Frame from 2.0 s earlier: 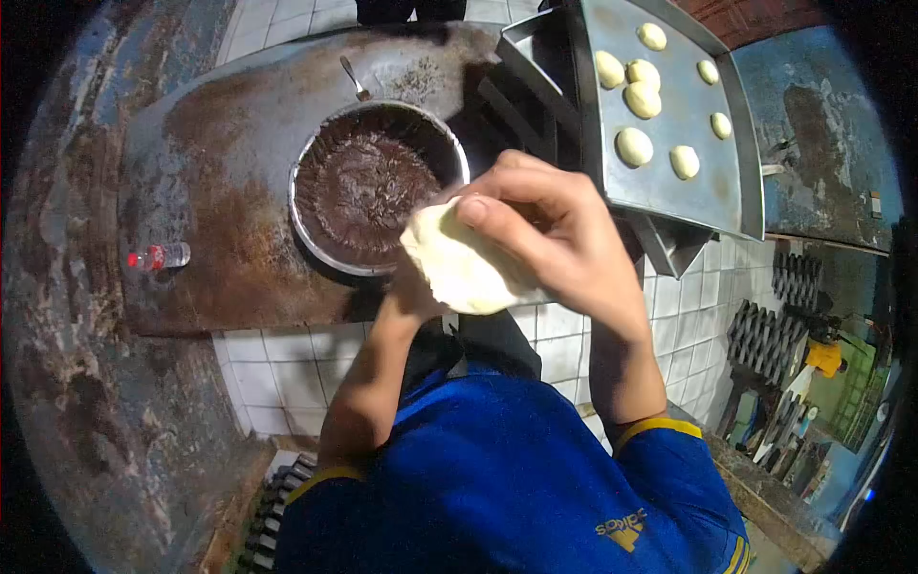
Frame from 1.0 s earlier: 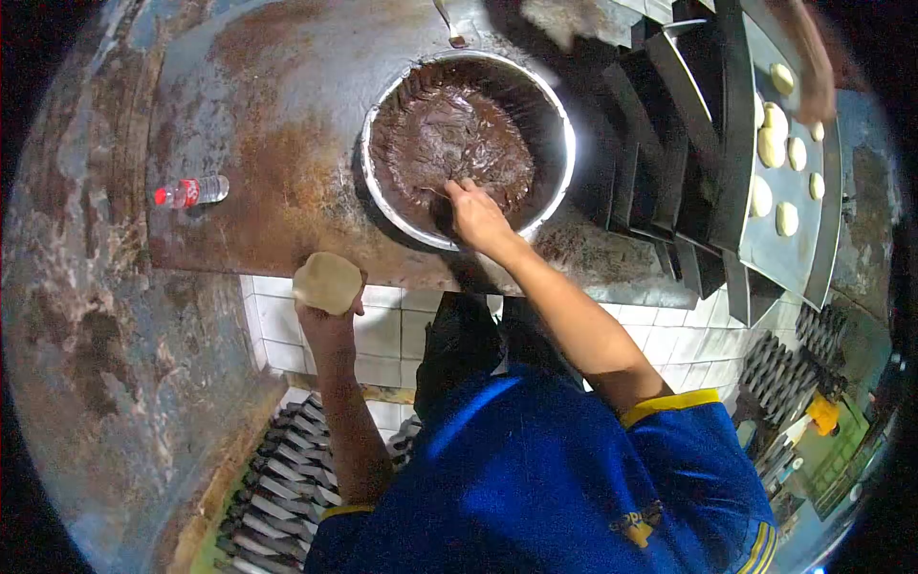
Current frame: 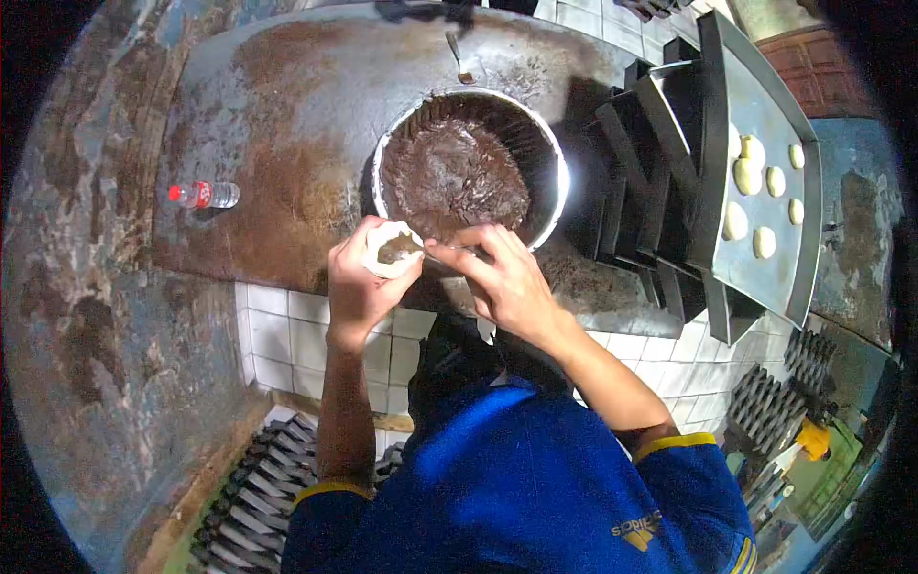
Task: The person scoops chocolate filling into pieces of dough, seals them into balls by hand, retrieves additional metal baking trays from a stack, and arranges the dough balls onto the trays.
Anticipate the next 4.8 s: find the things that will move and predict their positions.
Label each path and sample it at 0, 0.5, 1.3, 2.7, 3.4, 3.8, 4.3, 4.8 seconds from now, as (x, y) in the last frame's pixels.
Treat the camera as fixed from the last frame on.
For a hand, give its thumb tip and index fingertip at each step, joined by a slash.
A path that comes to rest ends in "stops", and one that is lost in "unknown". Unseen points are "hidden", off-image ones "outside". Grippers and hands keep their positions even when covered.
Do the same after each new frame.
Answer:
pale dough piece: (393, 250) (450, 259) (512, 299) (574, 284) (802, 334) (817, 312) (786, 269) (787, 270)
metal spoon: (417, 247) (563, 299) hidden hidden hidden hidden hidden hidden
left hand: (421, 258)/(404, 228) (479, 274)/(468, 263) (533, 321)/(528, 290) (609, 309)/(597, 258) (829, 356)/(851, 304) (822, 329)/(838, 289) (790, 286)/(817, 237) (798, 251)/(799, 222)
right hand: (476, 278)/(437, 248) (566, 308)/(573, 298) (549, 305)/(541, 279) (609, 311)/(595, 272) (801, 365)/(806, 333) (825, 339)/(839, 307) (786, 281)/(798, 246) (806, 267)/(798, 237)

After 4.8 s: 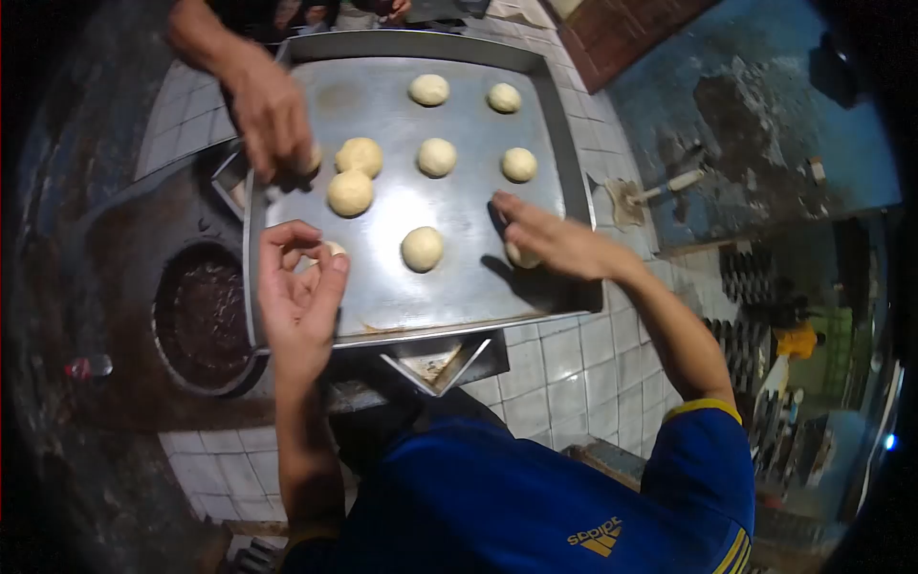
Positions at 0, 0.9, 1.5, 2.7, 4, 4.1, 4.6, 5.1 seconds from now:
pale dough piece: (350, 192) (418, 166) (143, 379) (149, 417) (143, 416) (141, 415) (150, 411) (148, 396)
metal spoon: hidden hidden hidden (235, 387) (226, 350) (229, 354) (224, 368) (133, 396)
left hand: (339, 258)/(306, 224) (351, 209)/(344, 202) (73, 365)/(122, 342) (144, 417)/(136, 407) (146, 406)/(134, 401) (143, 405)/(133, 401) (154, 407)/(141, 400) (148, 401)/(136, 386)
right hand: (512, 234)/(501, 200) (437, 176)/(409, 142) (111, 365)/(127, 362) (244, 395)/(240, 382) (235, 352)/(232, 347) (238, 358)/(238, 354) (232, 367)/(229, 359) (160, 411)/(133, 397)

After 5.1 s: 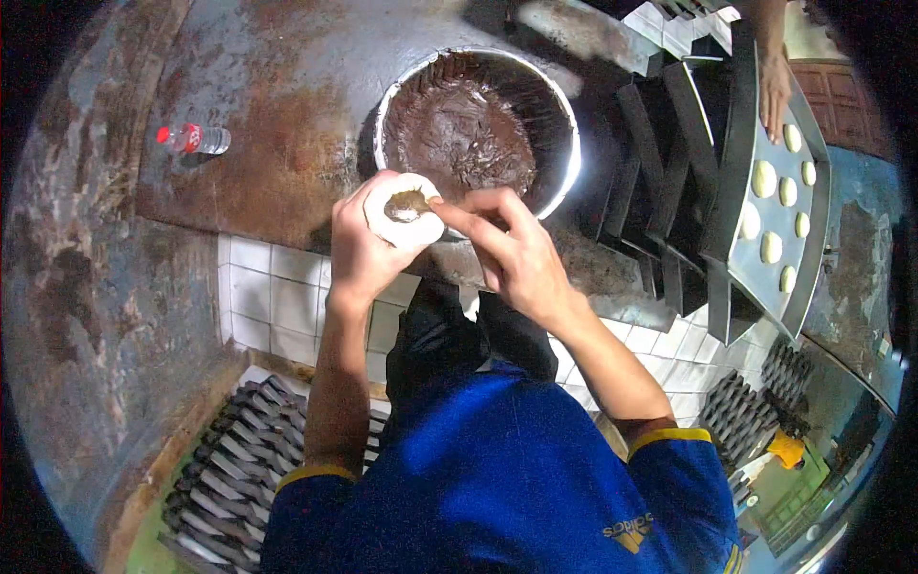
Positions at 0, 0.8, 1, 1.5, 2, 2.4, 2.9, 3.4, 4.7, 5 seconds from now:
pale dough piece: (787, 280) (787, 280) (787, 280) (787, 280) (787, 280) (787, 280) (787, 280) (787, 280) (787, 280) (821, 282)
pale dough piece: (404, 210) (510, 258) (523, 280) (551, 316) (569, 272) (669, 272) (813, 343) (817, 232) (839, 211) (840, 196)
metal baking tray: (777, 198) (777, 198) (777, 198) (777, 198) (777, 198) (777, 198) (777, 198) (777, 198) (774, 195) (806, 207)
left hand: (437, 223)/(419, 190) (520, 294)/(518, 259) (520, 321)/(522, 279) (545, 285)/(559, 253) (585, 281)/(588, 243) (710, 291)/(687, 223) (830, 388)/(867, 328) (822, 251)/(844, 204) (773, 316)/(777, 306) (828, 312)/(838, 309)
right hand: (479, 250)/(444, 210) (519, 330)/(553, 235) (529, 327)/(543, 254) (550, 325)/(592, 243) (610, 353)/(661, 265) (692, 285)/(672, 240) (805, 361)/(807, 297) (846, 303)/(864, 259) (875, 217)/(848, 166) (789, 403)/(777, 387)

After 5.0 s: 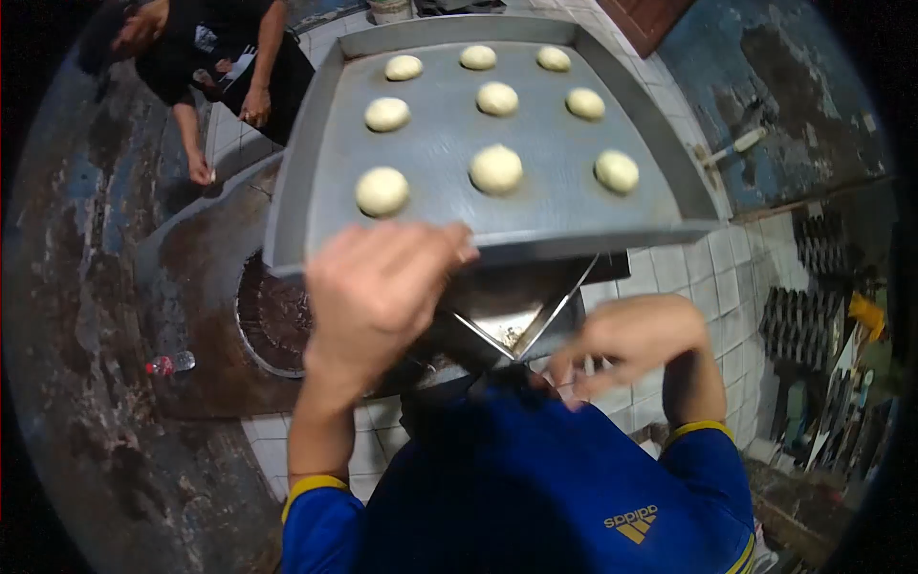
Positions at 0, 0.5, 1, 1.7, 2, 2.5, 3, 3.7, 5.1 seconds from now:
pale dough piece: (617, 171) (628, 154) (614, 188) (593, 204) (593, 204) (593, 204) (593, 204) (593, 204) hidden
pale dough piece: (386, 113) (404, 102) (403, 131) (395, 146) (395, 146) (395, 146) (395, 146) (395, 146) hidden
pale dough piece: hidden hidden (587, 329) (307, 377) (223, 377) (216, 384) (259, 380) (226, 404) (218, 397)
metal spoon: hidden hidden hidden hidden hidden hidden hidden (279, 344) (221, 394)
metal baking tray: (491, 132) (507, 122) (505, 147) (483, 153) stops
left hand: (452, 260)/(453, 241) (488, 217)/(477, 198) (496, 291)/(489, 276) (265, 351)/(307, 359) (176, 363)/(214, 355) (207, 345)/(219, 328) (265, 388)/(259, 371) (230, 403)/(231, 401) (230, 400)/(221, 389)
right hand: (577, 404)/(554, 387) (529, 237)/(526, 201) (586, 349)/(587, 324) (313, 402)/(316, 366) (213, 370)/(225, 364) (182, 386)/(195, 380) (416, 371)/(417, 358) (291, 357)/(286, 335) (246, 403)/(224, 394)

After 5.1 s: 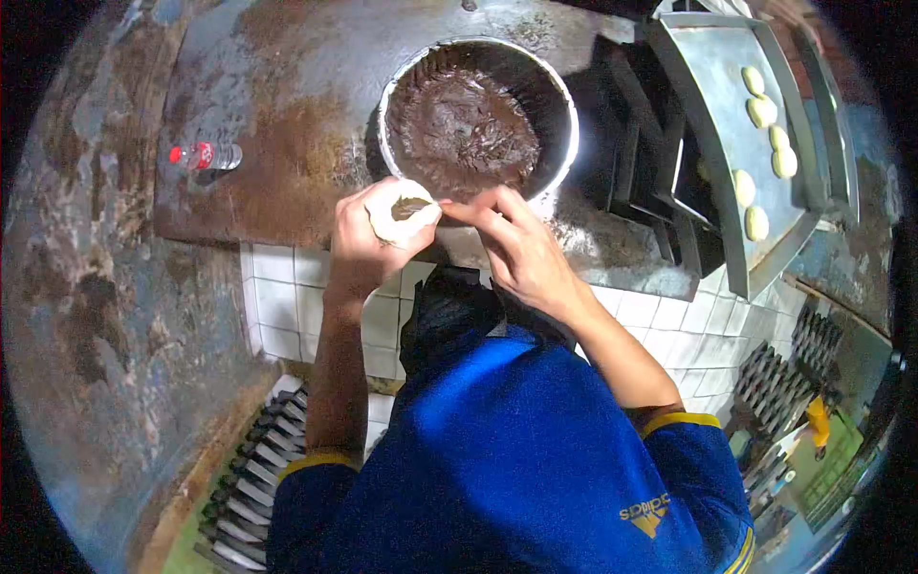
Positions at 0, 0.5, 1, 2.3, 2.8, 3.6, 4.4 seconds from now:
pale dough piece: (402, 211) (454, 208) (481, 217) (633, 206) (760, 216) (819, 284) (731, 148)
metal spoon: (430, 207) (508, 223) hidden hidden hidden hidden hidden
left hand: (431, 223)/(420, 199) (485, 229)/(467, 191) (506, 247)/(502, 213) (664, 222)/(653, 205) (788, 231)/(771, 172) (856, 296)/(862, 246) (765, 211)/(754, 121)
right hand: (486, 239)/(451, 209) (552, 268)/(536, 238) (538, 261)/(554, 202) (724, 271)/(753, 184) (790, 235)/(774, 207) (817, 301)/(812, 273) (734, 167)/(735, 126)

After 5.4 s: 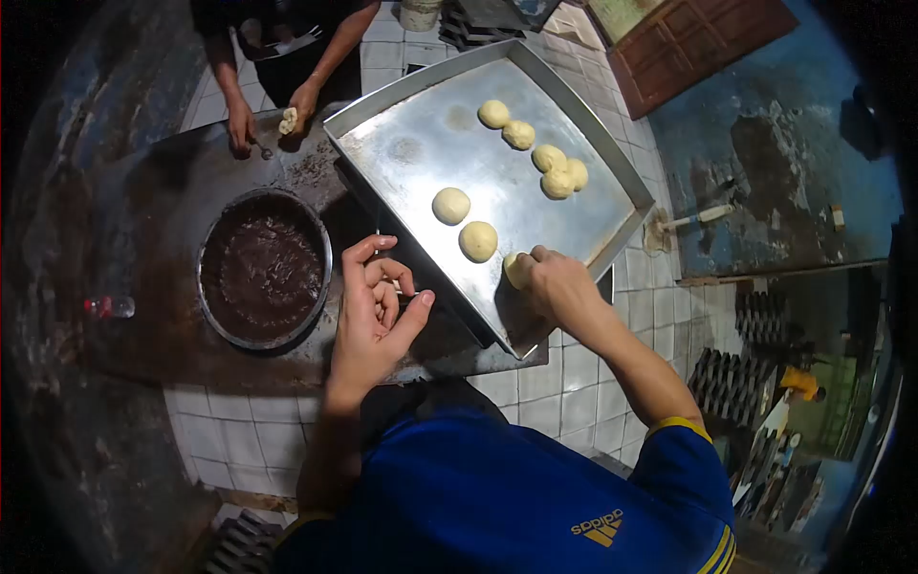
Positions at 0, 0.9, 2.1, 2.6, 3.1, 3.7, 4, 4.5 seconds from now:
pale dough piece: (516, 270) (230, 325) (185, 354) (181, 361) (188, 359) (182, 350) (203, 353) (205, 362)
metal spoon: hidden hidden (268, 312) (278, 308) (211, 337) (213, 365) (349, 355) hidden
left hand: (427, 298)/(391, 242) (159, 287)/(193, 317) (192, 363)/(185, 348) (189, 370)/(179, 357) (193, 367)/(181, 349) (188, 357)/(181, 342) (205, 367)/(203, 349) (213, 385)/(214, 361)
right hand: (529, 293)/(523, 265) (214, 293)/(225, 300) (284, 323)/(273, 308) (281, 306)/(286, 305) (222, 336)/(220, 338) (238, 373)/(222, 359) (351, 366)/(357, 356) (197, 375)/(198, 345)

